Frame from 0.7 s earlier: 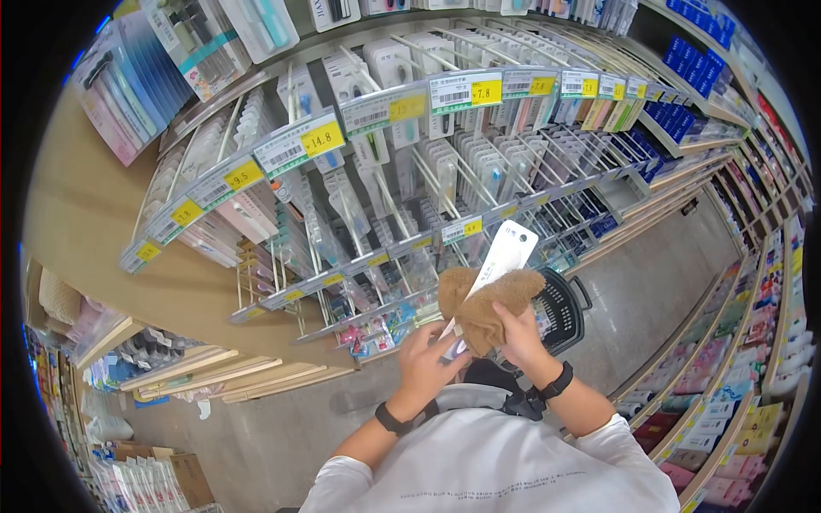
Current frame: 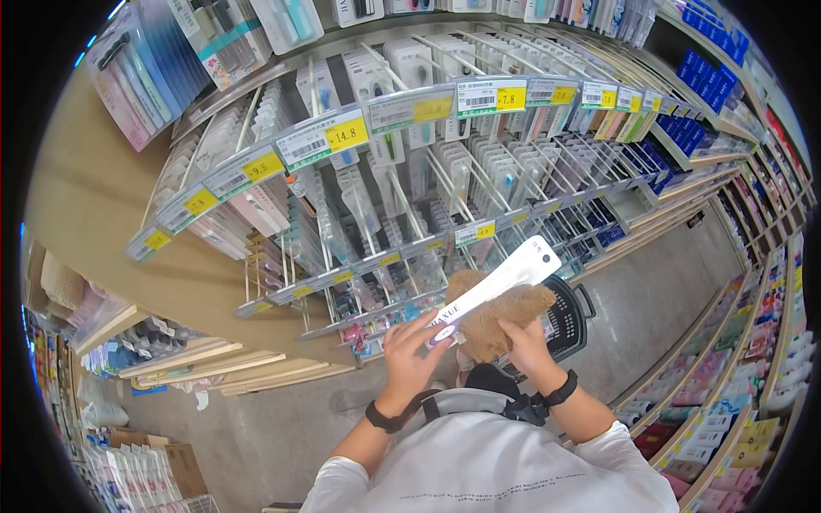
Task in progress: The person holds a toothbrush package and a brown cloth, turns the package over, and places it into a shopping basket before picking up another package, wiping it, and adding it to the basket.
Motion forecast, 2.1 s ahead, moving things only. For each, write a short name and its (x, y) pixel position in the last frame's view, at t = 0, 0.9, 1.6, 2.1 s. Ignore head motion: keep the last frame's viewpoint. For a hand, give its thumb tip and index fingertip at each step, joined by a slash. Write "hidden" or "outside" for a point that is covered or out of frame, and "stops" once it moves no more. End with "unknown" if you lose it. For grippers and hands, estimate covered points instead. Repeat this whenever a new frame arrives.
white toothbrush package: (491, 286) (482, 297) (446, 280) (453, 297)
brown cloth: (499, 315) (482, 327) (456, 336) (468, 348)
left hand: (449, 343)/(442, 327) (441, 358)/(444, 343) (436, 354)/(433, 338) (449, 369)/(442, 333)
right hand: (498, 320)/(500, 297) (468, 335)/(477, 301) (455, 344)/(453, 313) (460, 356)/(463, 318)

